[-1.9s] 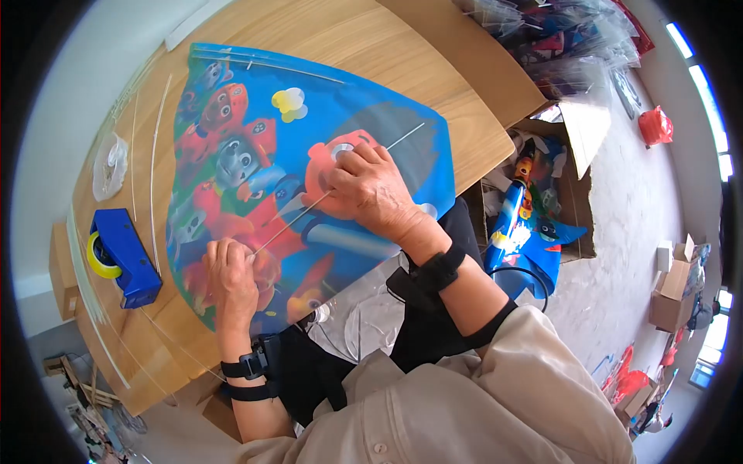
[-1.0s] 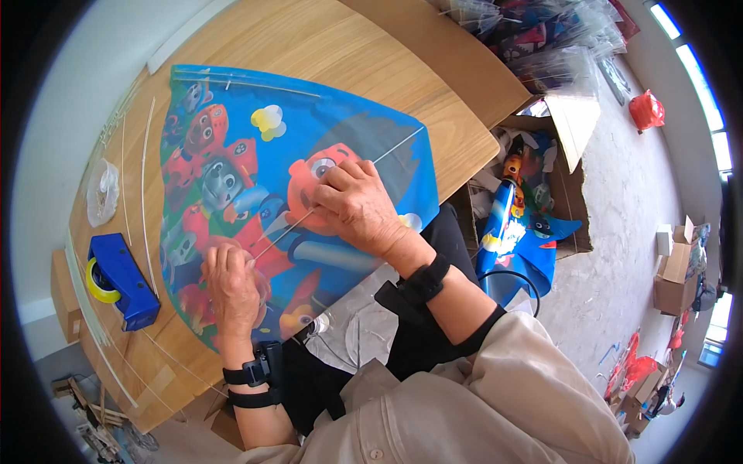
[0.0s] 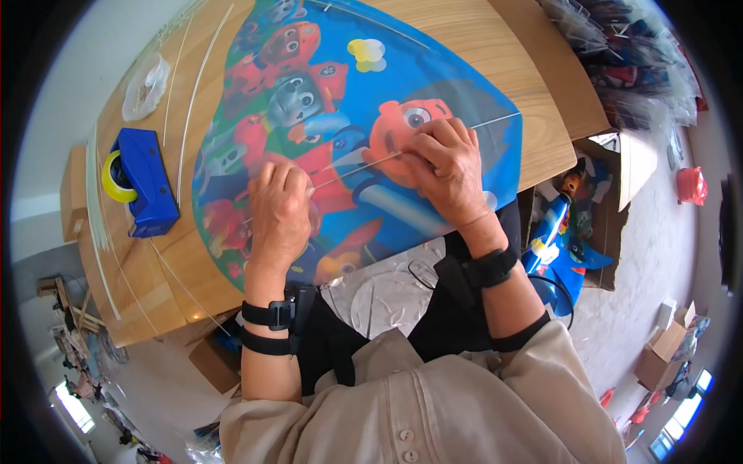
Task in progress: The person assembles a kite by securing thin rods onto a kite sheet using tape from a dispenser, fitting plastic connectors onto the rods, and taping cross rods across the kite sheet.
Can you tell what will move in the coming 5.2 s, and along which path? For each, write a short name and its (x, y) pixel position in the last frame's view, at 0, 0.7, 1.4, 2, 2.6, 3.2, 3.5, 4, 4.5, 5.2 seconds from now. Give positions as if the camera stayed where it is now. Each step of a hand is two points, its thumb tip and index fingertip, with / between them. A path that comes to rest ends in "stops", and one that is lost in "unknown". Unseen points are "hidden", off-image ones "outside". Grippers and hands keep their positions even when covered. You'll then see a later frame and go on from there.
thin white spine rod: (366, 166) (373, 162) (372, 163) (363, 166) (360, 163) (361, 160) (360, 161) (360, 163) (322, 189) (322, 189)
long thin white rod: (130, 290) (130, 290) (130, 290) (130, 290) (130, 290) (130, 290) (130, 290) (130, 290) (130, 290) (111, 289)
left hand: (308, 191)/(305, 185) (305, 188)/(304, 186) (312, 189)/(308, 183) (331, 246)/(316, 209) (336, 247)/(301, 209) (338, 242)/(302, 205) (336, 243)/(302, 205) (335, 243)/(300, 206) (202, 325)/(201, 335) (156, 322)/(159, 324)
right hand: (413, 154)/(415, 148) (388, 163)/(404, 151) (396, 162)/(405, 152) (410, 157)/(403, 147) (399, 156)/(401, 152) (399, 154)/(402, 150) (399, 156)/(399, 149) (395, 161)/(401, 153) (293, 265)/(297, 263) (225, 368)/(225, 360)

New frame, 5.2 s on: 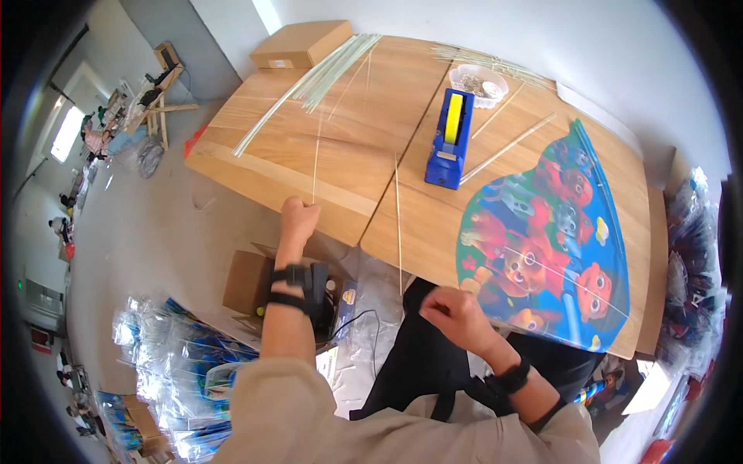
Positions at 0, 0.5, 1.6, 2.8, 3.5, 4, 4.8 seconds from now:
long thin white rod: (318, 139) (466, 211) (360, 123) (349, 157) stops
thin white rod: (398, 230) (398, 230) (420, 281) (414, 309) (418, 231) (426, 239) (426, 239)
left hand: (314, 209)/(309, 212) (404, 302)/(394, 308) (379, 176)/(373, 177) (401, 389)/(394, 393) (367, 410)/(365, 409) (361, 407)/(359, 404) (348, 398)/(346, 399)
right hand: (424, 315)/(429, 310) (429, 302)/(425, 307) (413, 363)/(409, 375) (406, 353)/(411, 363) (418, 252)/(421, 260) (452, 161)/(453, 164) (443, 166)/(446, 170)

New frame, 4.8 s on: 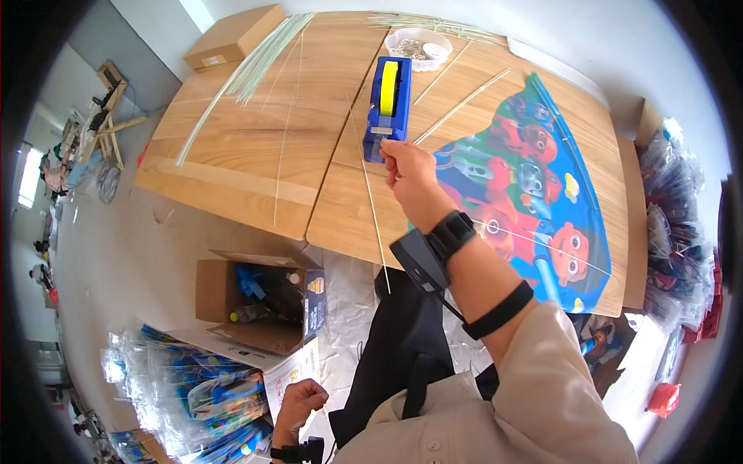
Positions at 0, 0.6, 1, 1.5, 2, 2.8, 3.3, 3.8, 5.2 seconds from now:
long strip of clear tape: (353, 276) (471, 301) (551, 281) (553, 266) (557, 258) (552, 247) (539, 246) (551, 250) (540, 245)
left hand: (326, 397)/(325, 398) (330, 354)/(331, 354) (422, 260)/(419, 259) (433, 232)/(432, 233) (437, 227)/(436, 229) (463, 207)/(465, 204) (456, 213)/(452, 211) stops
right hand: (380, 140)/(384, 144) (590, 229)/(594, 233) (613, 292)/(613, 297) (610, 283)/(611, 287) (611, 279)/(612, 282) (617, 275)/(617, 279) (615, 273)/(615, 276) stops

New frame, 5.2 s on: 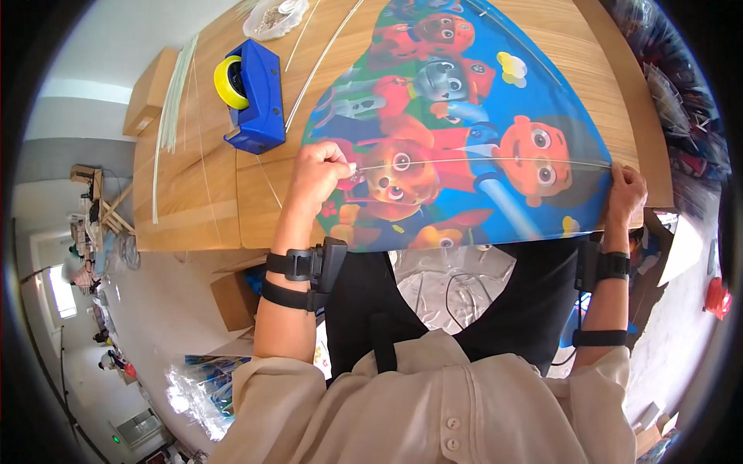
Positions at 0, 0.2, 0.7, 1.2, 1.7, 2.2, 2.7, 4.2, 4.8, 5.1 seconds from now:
blue cartoon-printed kite sheet: (459, 137) (459, 137) (459, 137) (459, 137) (459, 137) (459, 137) (459, 137) (478, 116) (480, 110) (487, 107)
thin white spine rod: (476, 159) (476, 159) (476, 159) (476, 159) (476, 159) (476, 159) (476, 159) (541, 151) (541, 150) (547, 149)
long strip of clear tape: (485, 160) (484, 160) (486, 161) (486, 157) (485, 157) (490, 158) (509, 157) (594, 164) (598, 164) (607, 167)
left hand: (351, 166)/(342, 169) (355, 170)/(344, 172) (359, 166)/(347, 168) (356, 163)/(345, 167) (358, 162)/(346, 166) (357, 166)/(342, 167) (445, 204)/(422, 153) (616, 169)/(618, 163) (626, 171)/(626, 165) (627, 169)/(629, 164)
right hand: (614, 165)/(619, 173) (614, 165)/(619, 174) (614, 165)/(620, 173) (615, 164)/(619, 174) (614, 166)/(619, 174) (614, 165)/(618, 174) (614, 165)/(619, 175) (629, 176)/(633, 178) (631, 178)/(636, 175) (638, 180)/(645, 178)

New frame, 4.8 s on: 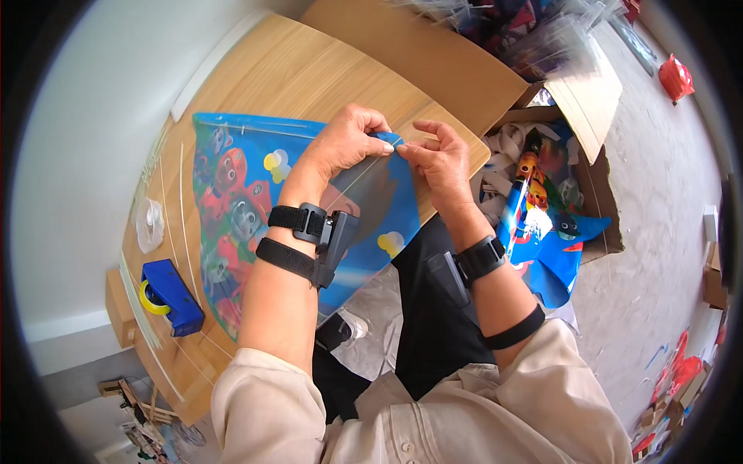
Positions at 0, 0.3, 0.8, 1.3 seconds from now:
left hand: (391, 151)/(387, 145) (389, 148)/(385, 143) (389, 147)/(385, 141) (369, 133)/(362, 120)
right hand: (404, 148)/(413, 135) (404, 147)/(408, 136) (397, 137)/(394, 143) (381, 253)/(407, 249)

